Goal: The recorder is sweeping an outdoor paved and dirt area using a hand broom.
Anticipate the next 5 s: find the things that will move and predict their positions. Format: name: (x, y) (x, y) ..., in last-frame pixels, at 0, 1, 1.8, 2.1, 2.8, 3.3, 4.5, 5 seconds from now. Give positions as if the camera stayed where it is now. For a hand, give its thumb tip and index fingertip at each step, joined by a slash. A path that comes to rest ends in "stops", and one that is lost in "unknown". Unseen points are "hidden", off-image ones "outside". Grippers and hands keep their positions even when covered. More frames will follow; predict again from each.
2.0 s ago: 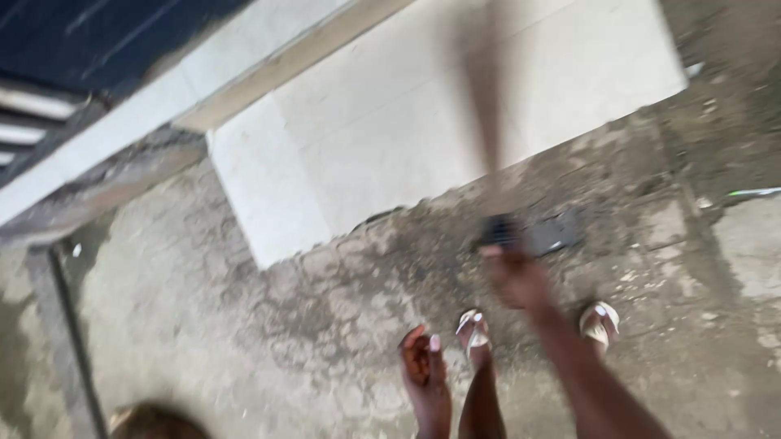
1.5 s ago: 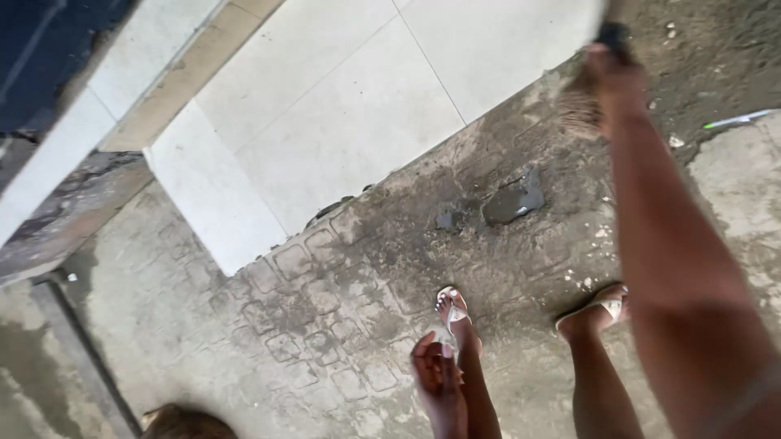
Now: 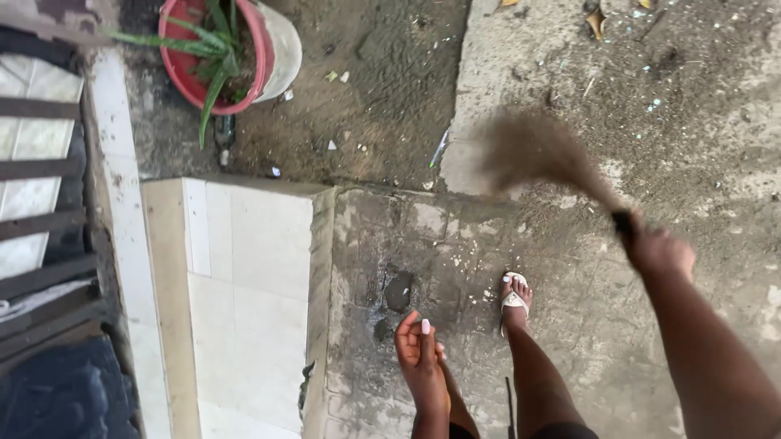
straw hand broom: (574, 173) (510, 294) (541, 237) (577, 27) (561, 127) (691, 142) outside outside
left hand: (428, 328)/(418, 314) (370, 163)/(381, 158) (401, 124)/(408, 122) (447, 97)/(453, 94) outside/(513, 1) outside outside outside
right hand: (612, 237)/(630, 210) (480, 264)/(474, 261) (494, 199)/(491, 206) (514, 73)/(528, 81) (483, 137)/(485, 139) (590, 118)/(600, 129) (591, 43)/(616, 55) outside

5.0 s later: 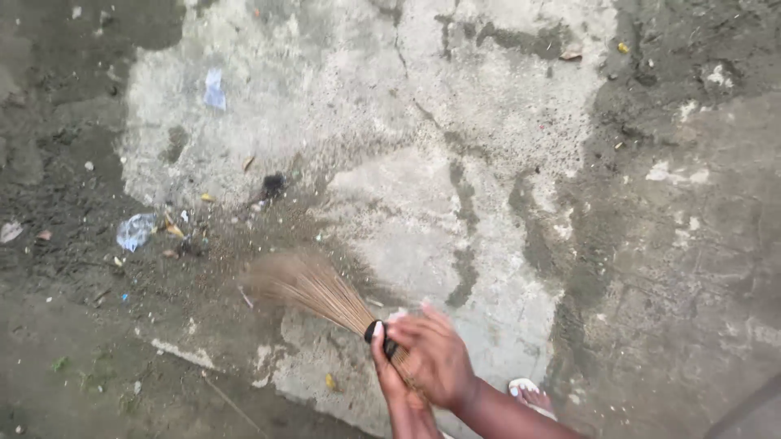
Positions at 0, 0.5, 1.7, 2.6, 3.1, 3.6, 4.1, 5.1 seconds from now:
straw hand broom: (332, 301) (314, 295) (415, 193) (642, 109) (411, 106) (430, 116) (608, 34) outside
left hand: (364, 334)/(373, 329) (396, 334)/(403, 331) (348, 383)/(332, 367) (453, 172)/(439, 167) (446, 119)/(436, 113) (396, 95)/(389, 92) (377, 71)/(369, 69) (429, 73)/(420, 83)
right hand: (414, 365)/(409, 325) (420, 352)/(412, 325) (473, 307)/(486, 282) (573, 182)/(592, 180) (511, 160)/(507, 143) (470, 181)/(477, 172) (560, 84)/(591, 79) (440, 39)/(449, 28)

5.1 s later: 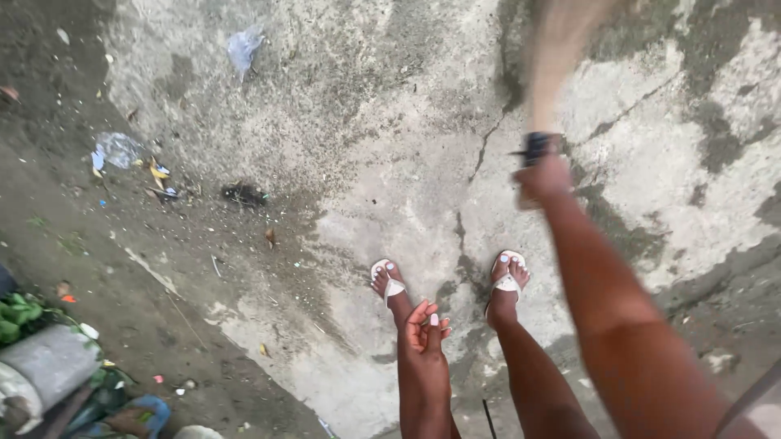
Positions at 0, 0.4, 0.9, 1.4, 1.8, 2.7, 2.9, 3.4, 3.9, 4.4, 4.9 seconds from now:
straw hand broom: (552, 73) (371, 139) (310, 190) (437, 74) (218, 179) (263, 195) (452, 206) (112, 288) (289, 263) (168, 142) (297, 285)
pale blue plastic wrapper: (244, 49) (244, 49) (199, 114) (160, 171) (133, 210) (117, 278) stops
left hand: (435, 321)/(428, 305) (400, 319)/(392, 306) (310, 304)/(308, 296) (282, 302)/(282, 292) (287, 294)/(287, 284) (273, 341)/(266, 335) (260, 378)/(258, 369) (199, 433)/(197, 421) (209, 388)/(211, 378) (244, 357)/(249, 350) (232, 353)/(238, 347)
right hand: (518, 182)/(541, 165) (458, 243)/(461, 198) (365, 275)/(370, 228) (415, 148)/(434, 138) (317, 225)/(299, 181) (344, 297)/(350, 261) (437, 321)/(456, 308) (193, 349)/(215, 324) (348, 257)/(352, 225) (190, 128)/(185, 95) (307, 241)/(318, 211)

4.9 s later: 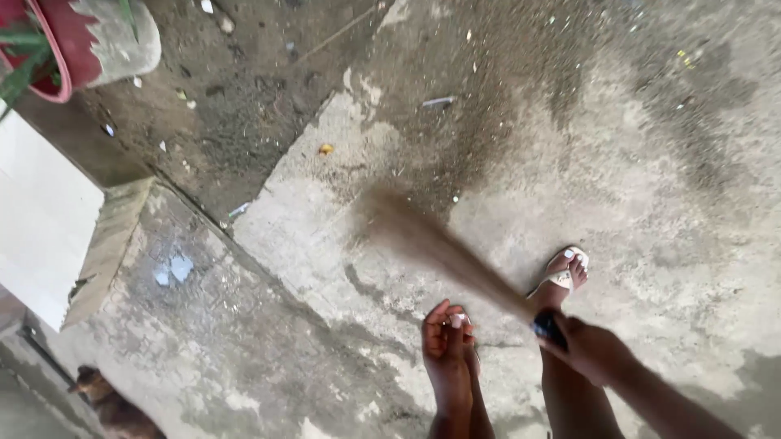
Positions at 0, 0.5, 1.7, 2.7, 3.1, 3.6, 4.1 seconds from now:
straw hand broom: (464, 262) (612, 72) (427, 225) (445, 82) (435, 124) (530, 121) (641, 205)
left hand: (455, 320)/(448, 304) (450, 333)/(444, 319) (370, 256)/(368, 242) (341, 256)/(338, 243) (334, 243)/(330, 228) (406, 143)/(403, 128) (373, 31)/(378, 22)
right hand: (548, 330)/(561, 307) (599, 141)/(641, 105) (482, 224)/(499, 203) (440, 192)/(473, 163) (483, 177)/(511, 173) (587, 175)/(596, 140) (537, 221)/(554, 241)

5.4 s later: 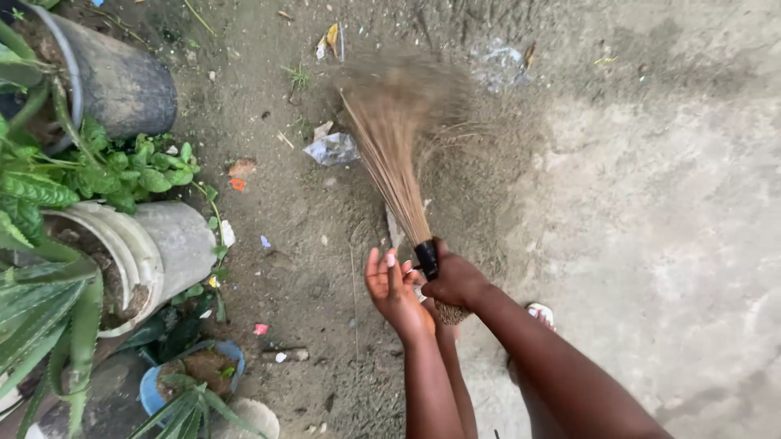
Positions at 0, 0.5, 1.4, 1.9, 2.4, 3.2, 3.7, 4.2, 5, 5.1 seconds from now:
straw hand broom: (397, 177) (669, 184) (440, 163) (653, 92) (476, 99) (345, 132) (338, 171) (444, 188) (391, 219) (343, 224)
crumpled clear plastic wrapper: (498, 66) (498, 66) (449, 54) (372, 28) (312, 59) hidden hidden (244, 182) hidden hidden
left hand: (390, 262)/(379, 251) (401, 244)/(391, 233) (407, 244)/(393, 233) (403, 247)/(392, 237) (387, 239)/(378, 228) (360, 248)/(351, 240) (346, 269)/(340, 261) (344, 294)/(336, 286) (338, 320)/(330, 312) (336, 331)/(330, 323)
right hand: (435, 292)/(445, 243) (600, 257)/(616, 260) (525, 264)/(522, 228) (588, 187)/(630, 166) (525, 211)/(539, 142) (437, 205)/(419, 160) (406, 262)/(400, 209) (459, 300)/(470, 263) (433, 320)/(439, 271) (409, 323)/(408, 267)

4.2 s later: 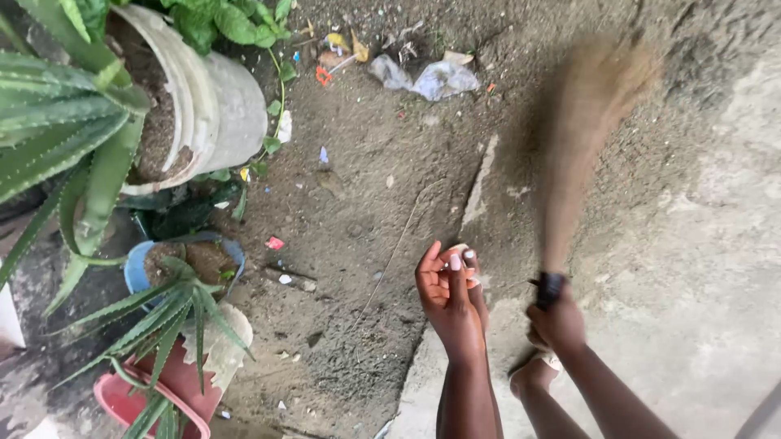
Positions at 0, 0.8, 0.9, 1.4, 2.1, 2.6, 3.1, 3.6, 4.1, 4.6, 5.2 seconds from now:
straw hand broom: (566, 180) (498, 190) (447, 173) (500, 236) (449, 125) (416, 60) (348, 307) (397, 57) outside outside outside
pale blue plastic wrapper: (444, 80) (444, 80) (444, 80) (444, 80) (444, 80) outside hidden hidden hidden hidden outside
left hand: (455, 260)/(439, 244) (430, 284)/(415, 268) (422, 295)/(409, 280) (386, 302)/(378, 283) (460, 206)/(442, 197) (398, 260)/(387, 251) (393, 257)/(380, 247) (393, 256)/(381, 244) (415, 250)/(401, 234) (416, 232)/(404, 218) (408, 180)/(392, 168)
right hand: (526, 303)/(553, 270) (499, 315)/(525, 267) (478, 310)/(501, 250) (650, 319)/(617, 276) (629, 187)/(617, 147) (507, 107)/(549, 88) (465, 263)/(455, 248) (492, 139)/(493, 126) outside (556, 39)/(587, 23) outside

